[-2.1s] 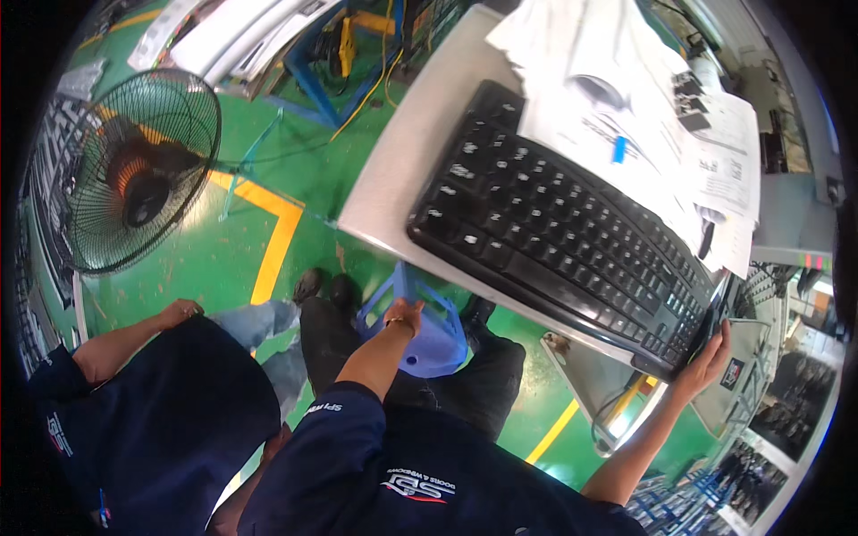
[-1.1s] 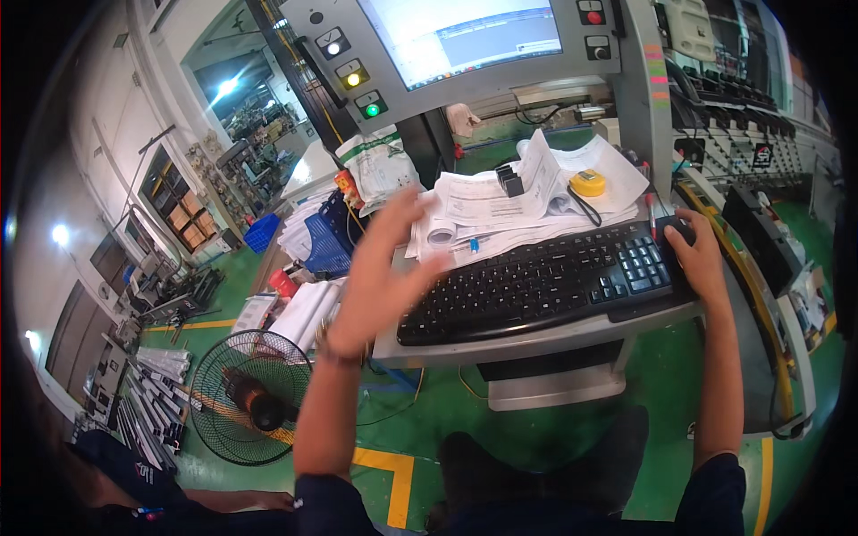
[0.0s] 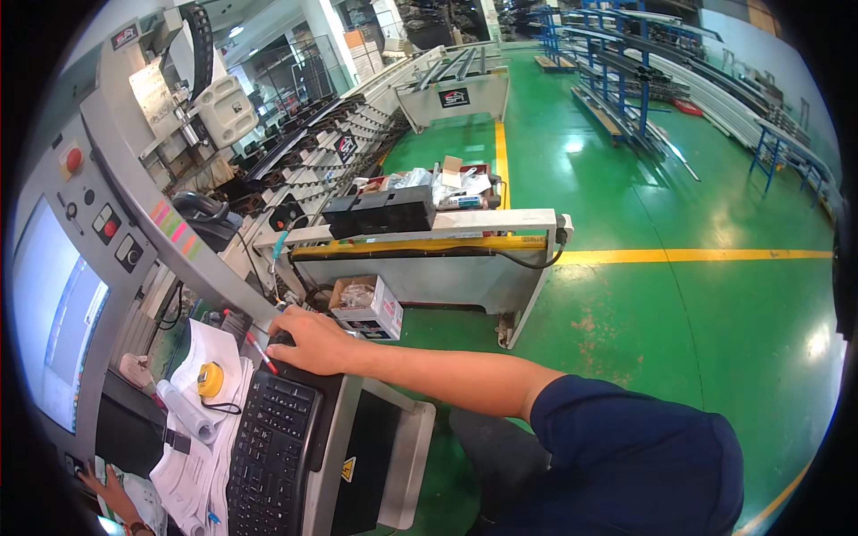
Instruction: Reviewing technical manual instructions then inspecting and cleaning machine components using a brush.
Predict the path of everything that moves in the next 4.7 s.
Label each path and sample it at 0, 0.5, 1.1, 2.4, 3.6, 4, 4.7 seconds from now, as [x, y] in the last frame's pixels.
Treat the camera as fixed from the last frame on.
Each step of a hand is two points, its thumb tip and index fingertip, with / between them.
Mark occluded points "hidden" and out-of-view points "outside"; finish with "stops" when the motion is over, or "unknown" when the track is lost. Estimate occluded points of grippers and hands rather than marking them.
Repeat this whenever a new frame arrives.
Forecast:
white printed manual booklet: [190, 435] [190, 435] [186, 454] [205, 398] [94, 359] outside outside
yellow tape measure: [209, 379] [209, 379] [209, 379] [213, 394] [214, 388] [224, 399] [224, 399]
right hand: [275, 352]/[277, 334] [284, 342]/[283, 325] [271, 350]/[266, 331] [226, 400]/[207, 379] [223, 392]/[210, 374] outside outside

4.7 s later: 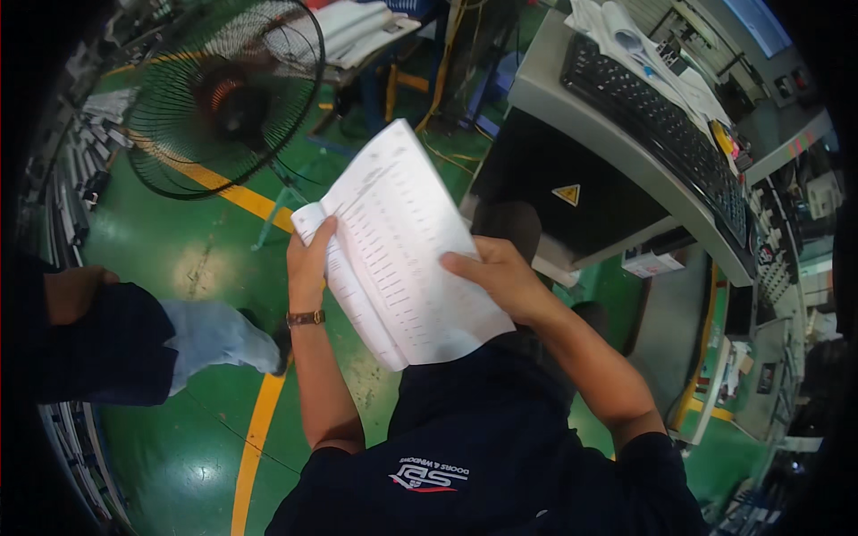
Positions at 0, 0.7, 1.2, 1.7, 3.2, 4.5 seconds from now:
white printed manual booklet: [395, 252] [511, 277] [528, 278] [529, 272] [531, 268] [522, 272]
left hand: [334, 216]/[330, 215] [442, 246]/[441, 247] [471, 250]/[450, 228] [469, 249]/[470, 241] [457, 244]/[461, 250] [457, 240]/[460, 244]
right hand: [452, 258]/[443, 260] [575, 311]/[584, 323] [590, 298]/[599, 313] [593, 295]/[599, 307] [507, 271]/[507, 260] [586, 286]/[597, 283]

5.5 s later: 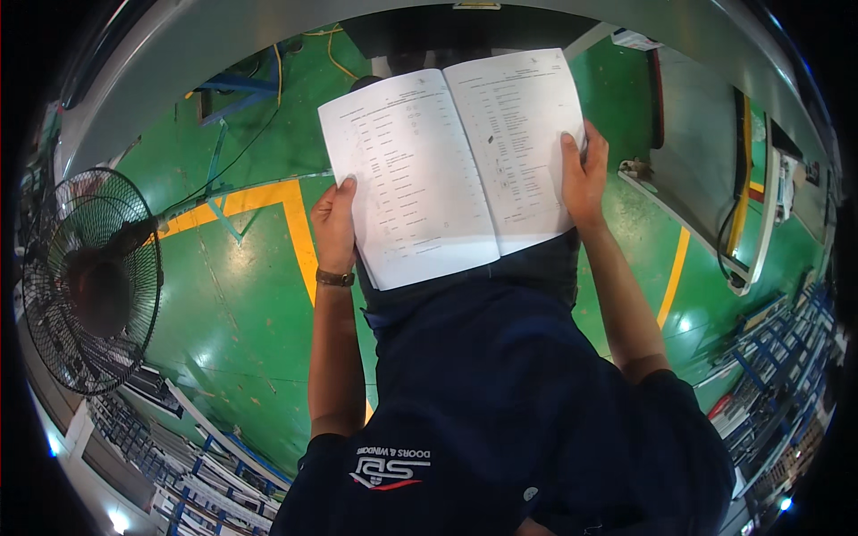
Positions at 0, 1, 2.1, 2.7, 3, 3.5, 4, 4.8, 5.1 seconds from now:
right hand: [566, 139]/[583, 123] [564, 138]/[582, 123] [565, 140]/[582, 125] [564, 140]/[582, 123] [564, 140]/[582, 123] [565, 140]/[583, 124] [575, 147]/[583, 157] [591, 147]/[596, 137] [583, 150]/[594, 142]

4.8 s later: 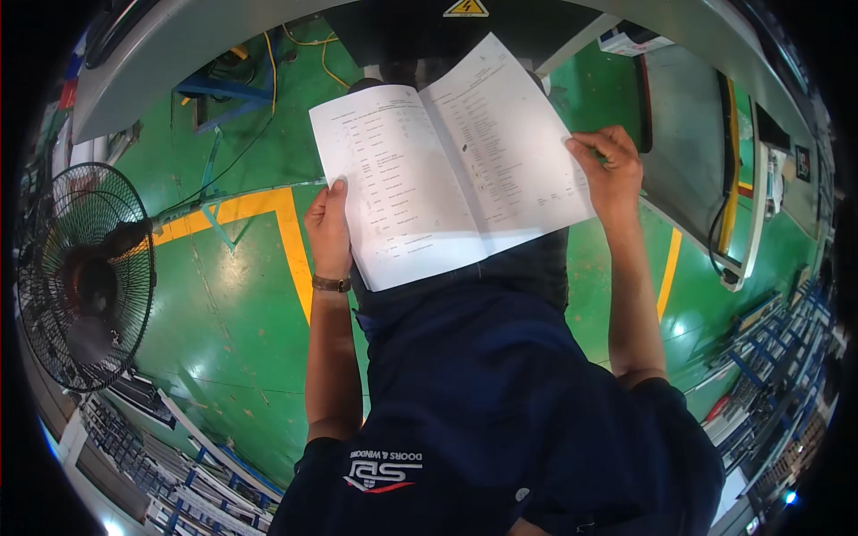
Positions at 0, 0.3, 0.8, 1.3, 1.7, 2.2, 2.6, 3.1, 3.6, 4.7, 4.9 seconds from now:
right hand: [574, 143]/[578, 134] [566, 147]/[577, 139] [576, 181]/[596, 195] [584, 178]/[588, 173] [570, 193]/[586, 197] [398, 276]/[406, 260] [401, 260]/[404, 246] [566, 154]/[584, 157] [574, 165]/[591, 178] [408, 245]/[401, 183] [416, 226]/[405, 173]

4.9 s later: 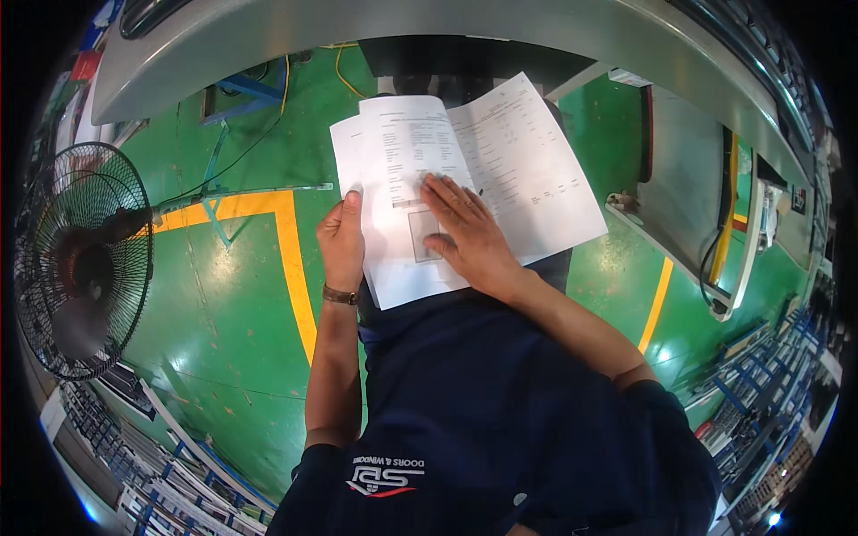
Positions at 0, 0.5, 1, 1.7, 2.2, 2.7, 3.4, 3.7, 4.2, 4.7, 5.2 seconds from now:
right hand: [429, 246]/[424, 193] [546, 151]/[552, 133] [571, 163]/[571, 164] [584, 167]/[583, 169] stops

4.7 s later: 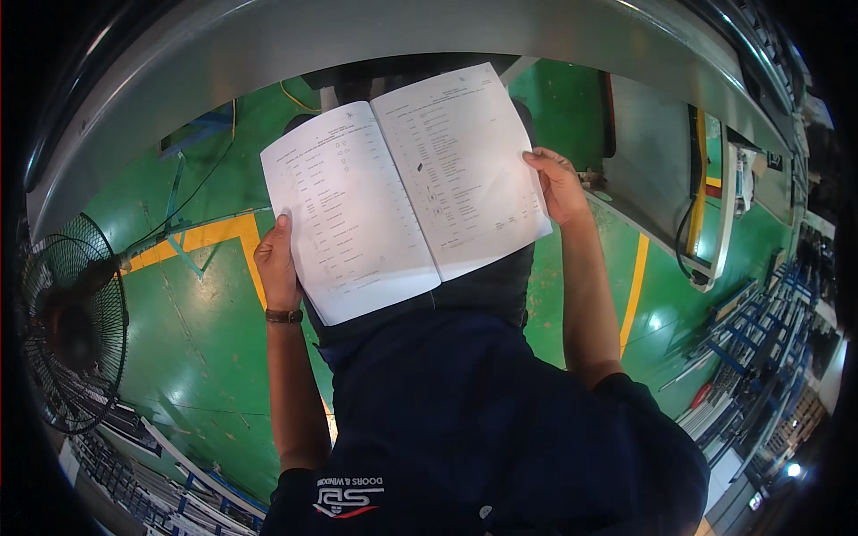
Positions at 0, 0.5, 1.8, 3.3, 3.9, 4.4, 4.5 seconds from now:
white printed manual booklet: [406, 190] [406, 190] [405, 189] [406, 191] [403, 193] [398, 197] [393, 202]
left hand: [282, 218]/[299, 222] [282, 218]/[299, 223] [282, 218]/[299, 227] [282, 217]/[299, 227] [283, 217]/[300, 223] [276, 218]/[294, 224] [261, 224]/[279, 230]

